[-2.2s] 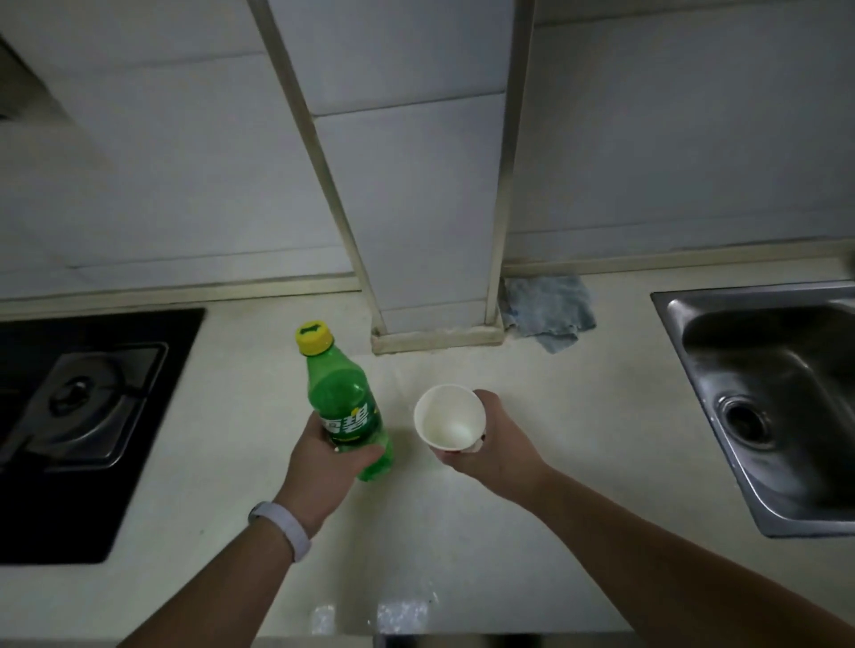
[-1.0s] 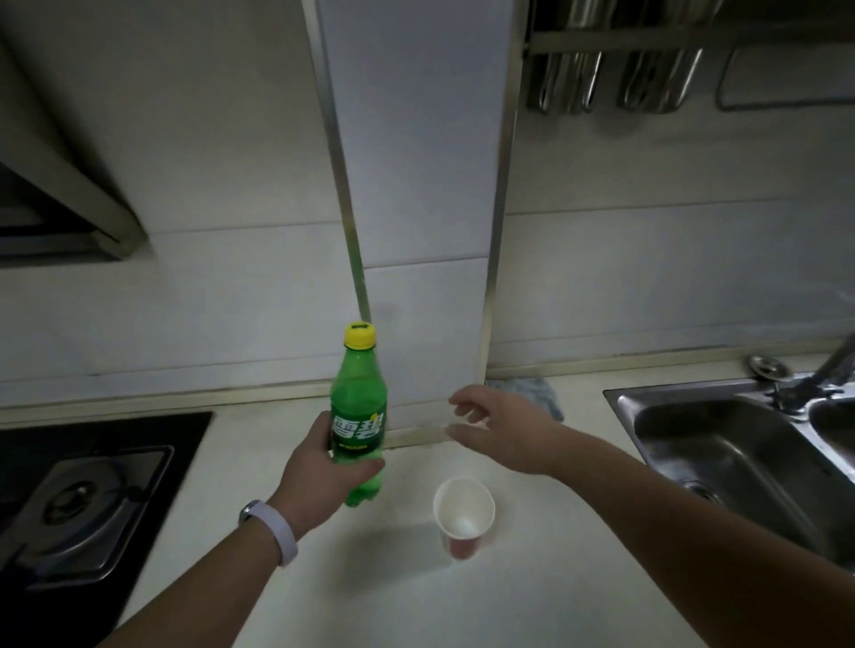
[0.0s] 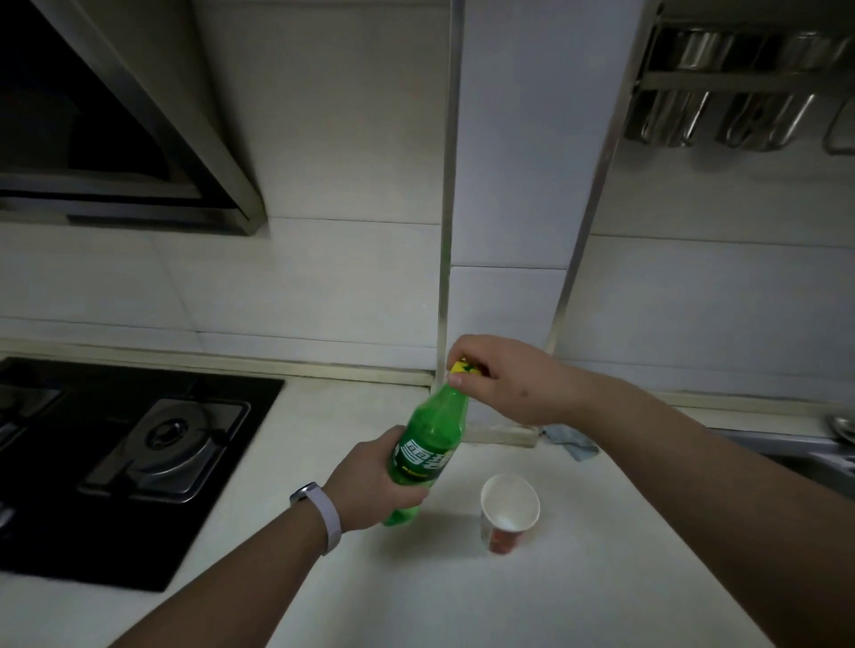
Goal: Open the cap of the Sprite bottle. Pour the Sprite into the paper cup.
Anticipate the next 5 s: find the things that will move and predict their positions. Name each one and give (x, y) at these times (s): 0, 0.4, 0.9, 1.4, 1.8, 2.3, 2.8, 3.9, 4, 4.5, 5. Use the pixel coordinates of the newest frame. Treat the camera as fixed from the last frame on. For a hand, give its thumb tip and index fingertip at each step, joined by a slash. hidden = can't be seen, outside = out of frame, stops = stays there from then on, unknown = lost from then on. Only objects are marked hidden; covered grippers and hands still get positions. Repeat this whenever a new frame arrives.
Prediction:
green Sprite bottle: (426, 446) (433, 453) (445, 455) (445, 444) (443, 435) (435, 441) (428, 446) (431, 485) (430, 489) (426, 511) (416, 521)
yellow bottle cap: (464, 370) (470, 375) (477, 381) (481, 365) (474, 357) (474, 367) (468, 376) (550, 436) (553, 440) (565, 454) (564, 461)
left hand: (431, 491)/(431, 444) (437, 502)/(434, 452) (448, 501)/(449, 452) (447, 487)/(449, 439) (445, 481)/(446, 433) (435, 486)/(439, 438) (423, 492)/(430, 445) (415, 524)/(424, 484) (413, 527)/(423, 488) (408, 548)/(415, 509) (399, 557)/(404, 519)
right hand: (448, 375)/(450, 374) (450, 370)/(474, 375) (467, 383)/(466, 378) (457, 368)/(480, 372) (451, 367)/(451, 348) (452, 369)/(470, 368) (456, 385)/(454, 374) (535, 444)/(538, 427) (538, 447)/(540, 430) (549, 461)/(553, 445) (548, 468)/(552, 452)

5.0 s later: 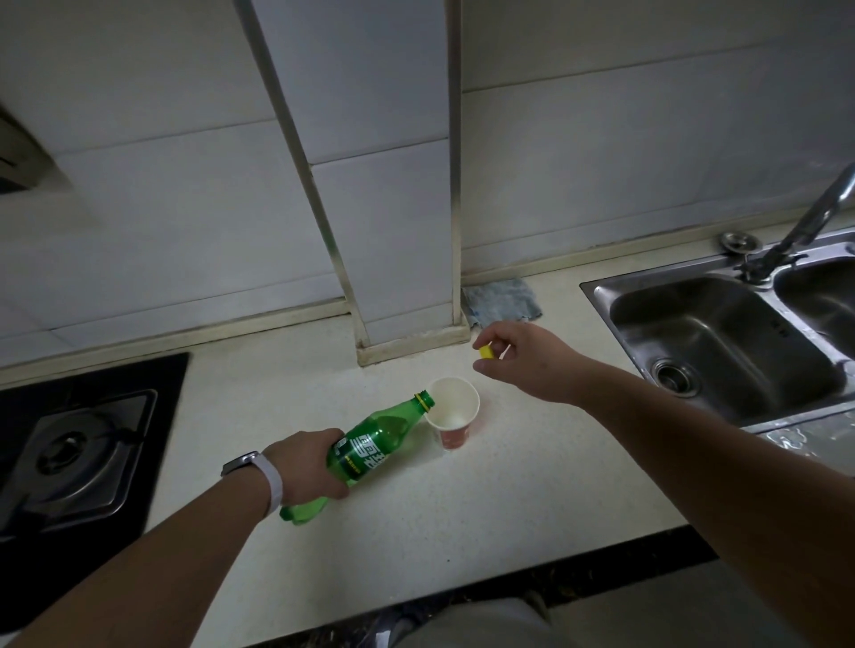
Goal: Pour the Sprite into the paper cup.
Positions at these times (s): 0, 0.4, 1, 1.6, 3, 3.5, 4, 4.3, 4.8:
green Sprite bottle: (361, 452) (366, 448) (367, 441) (358, 439) (341, 422) (338, 425) (350, 408) (356, 392) (353, 381)
yellow bottle cap: (486, 351) (482, 350) (471, 353) (465, 356) (462, 358) (463, 359) (465, 358) (461, 353) (431, 307)
left hand: (351, 491)/(350, 453) (352, 485)/(352, 451) (348, 477)/(350, 442) (340, 474)/(340, 439) (325, 449)/(329, 405) (319, 452)/(326, 412) (341, 448)/(341, 398) (350, 435)/(345, 381) (352, 428)/(347, 371)
right hand: (472, 363)/(474, 346) (469, 363)/(470, 346) (456, 366)/(457, 349) (452, 369)/(453, 352) (448, 371)/(451, 356) (448, 372)/(451, 355) (451, 371)/(455, 352) (451, 372)/(449, 349) (429, 318)/(423, 294)

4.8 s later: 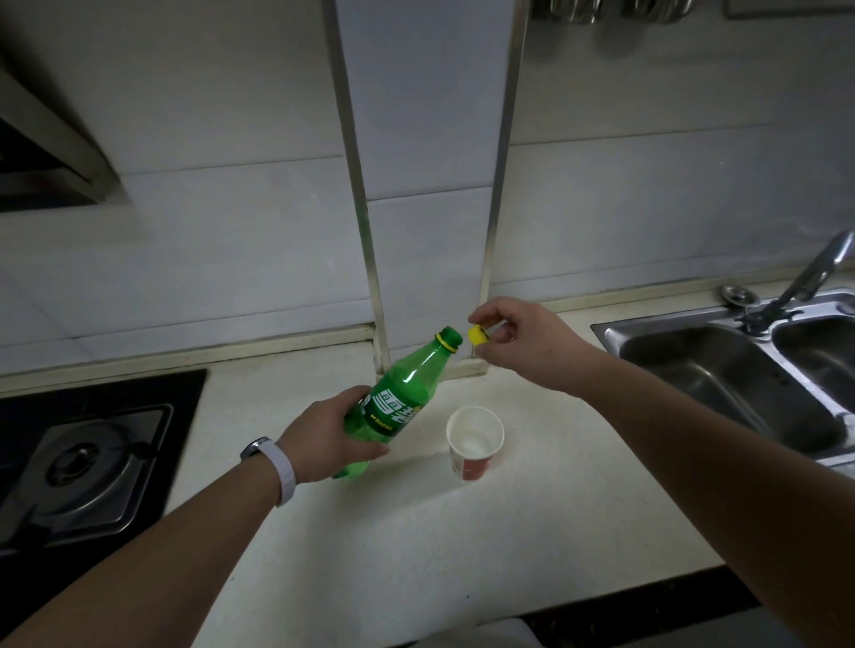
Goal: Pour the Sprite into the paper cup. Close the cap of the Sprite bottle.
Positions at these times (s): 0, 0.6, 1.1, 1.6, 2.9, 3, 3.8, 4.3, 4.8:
green Sprite bottle: (390, 404) (379, 404) (359, 406) (355, 415) (380, 434) (379, 431) (395, 433) (410, 411) (444, 396)
yellow bottle cap: (477, 335) (434, 339) (409, 343) (401, 355) hidden hidden hidden (459, 347) (495, 327)
left hand: (389, 449)/(383, 393) (376, 450)/(375, 394) (353, 452)/(355, 396) (347, 464)/(351, 405) (372, 478)/(376, 420) (371, 474)/(376, 415) (389, 476)/(391, 421) (411, 453)/(404, 403) (453, 436)/(433, 391)
right hand: (474, 346)/(470, 323) (436, 344)/(422, 329) (396, 311)/(418, 338) (397, 337)/(424, 358) (409, 365)/(446, 384) (406, 358)/(441, 378) (427, 358)/(463, 386) (435, 351)/(460, 354) (488, 332)/(491, 334)

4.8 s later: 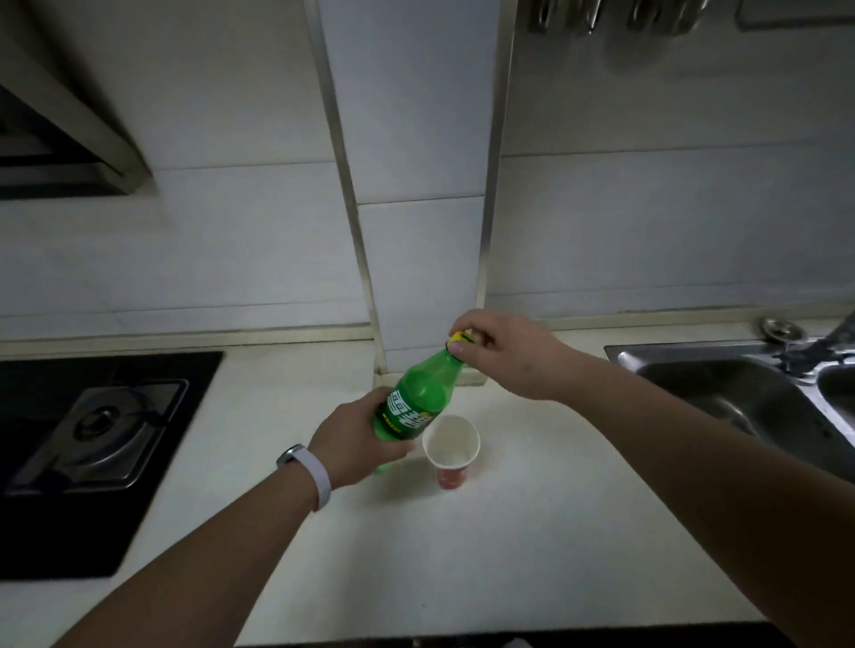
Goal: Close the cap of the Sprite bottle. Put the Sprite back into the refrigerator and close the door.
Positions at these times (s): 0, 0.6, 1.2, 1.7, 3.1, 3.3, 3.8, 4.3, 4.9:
green Sprite bottle: (413, 402) (376, 415) outside hidden hidden hidden hidden hidden hidden
yellow bottle cap: (460, 338) (369, 332) outside hidden hidden hidden hidden hidden hidden
left hand: (415, 442)/(404, 396) (413, 456)/(374, 430) outside unknown
right hand: (450, 342)/(456, 344) (444, 368)/(423, 323) (71, 579)/(34, 515) outside unknown

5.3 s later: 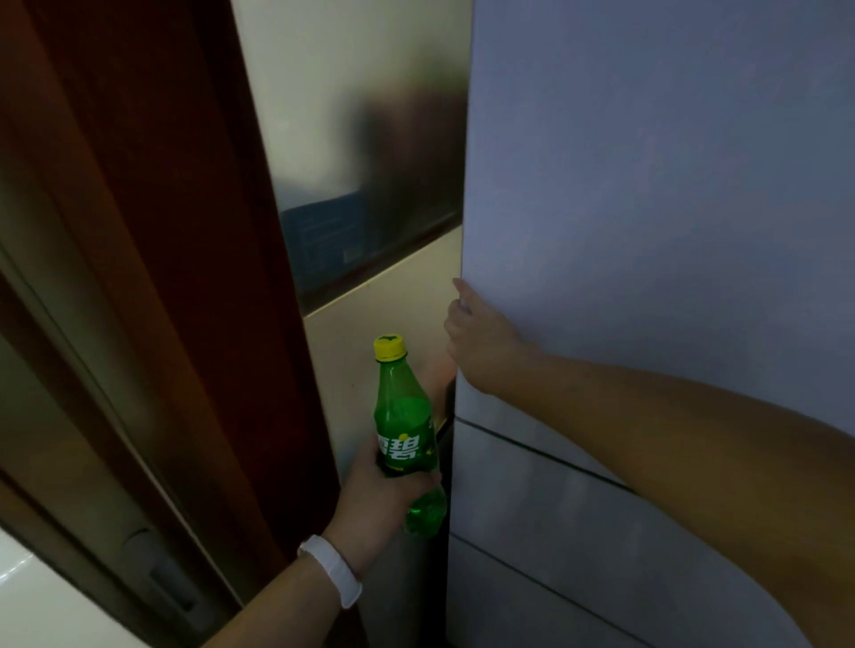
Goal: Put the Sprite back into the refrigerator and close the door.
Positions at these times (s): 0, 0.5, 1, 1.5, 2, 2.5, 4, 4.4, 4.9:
green Sprite bottle: (406, 438) (380, 441) (330, 493) (219, 590) outside outside hidden outside (642, 353)
yellow bottle cap: (390, 347) (360, 350) (294, 391) (95, 502) outside hidden hidden hidden (711, 145)
upper refrigerator door: (661, 227) (648, 232) (627, 253) (744, 267) outside outside outside stops
left hand: (434, 483)/(421, 447) (413, 488)/(388, 440) (375, 544)/(346, 476) outside/(284, 546) outside outside unknown
right hand: (468, 351)/(461, 330) (461, 364)/(463, 344) (440, 402)/(428, 371) (409, 487)/(407, 448) outside unknown

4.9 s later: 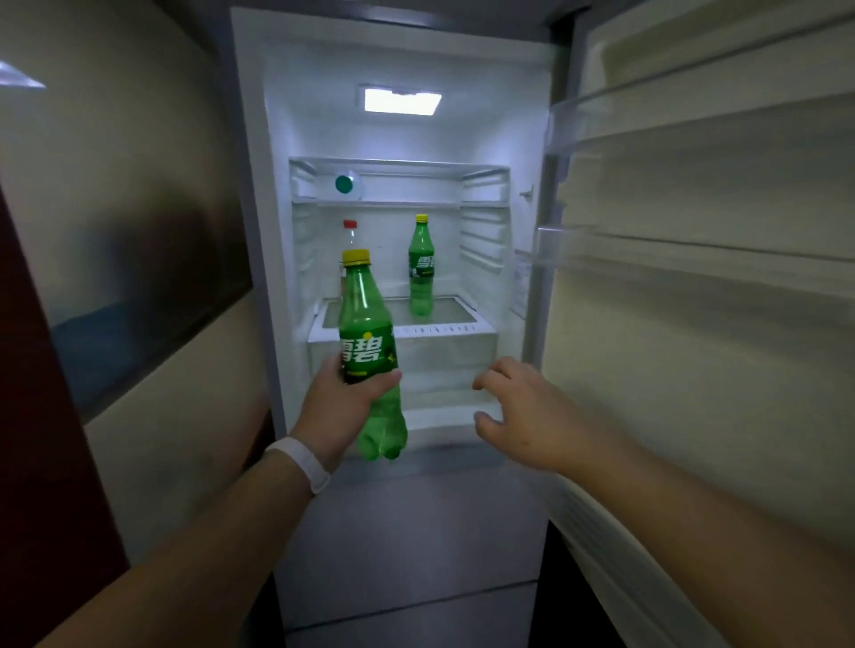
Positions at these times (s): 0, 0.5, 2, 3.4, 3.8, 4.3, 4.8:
green Sprite bottle: (367, 354) (379, 315) (387, 264) stops
yellow bottle cap: (355, 257) (381, 246) (387, 217) stops
left hand: (400, 372)/(387, 354) (396, 332)/(382, 315) (402, 279)/(386, 271) (373, 331)/(358, 299) (375, 411)/(368, 359) (460, 497)/(453, 407) (784, 637)/(698, 488)
right hand: (473, 410)/(473, 381) (435, 349)/(437, 329) (420, 309)/(424, 296) (396, 331)/(400, 306) (411, 397)/(418, 362) (526, 476)/(525, 422) outside/(785, 553)

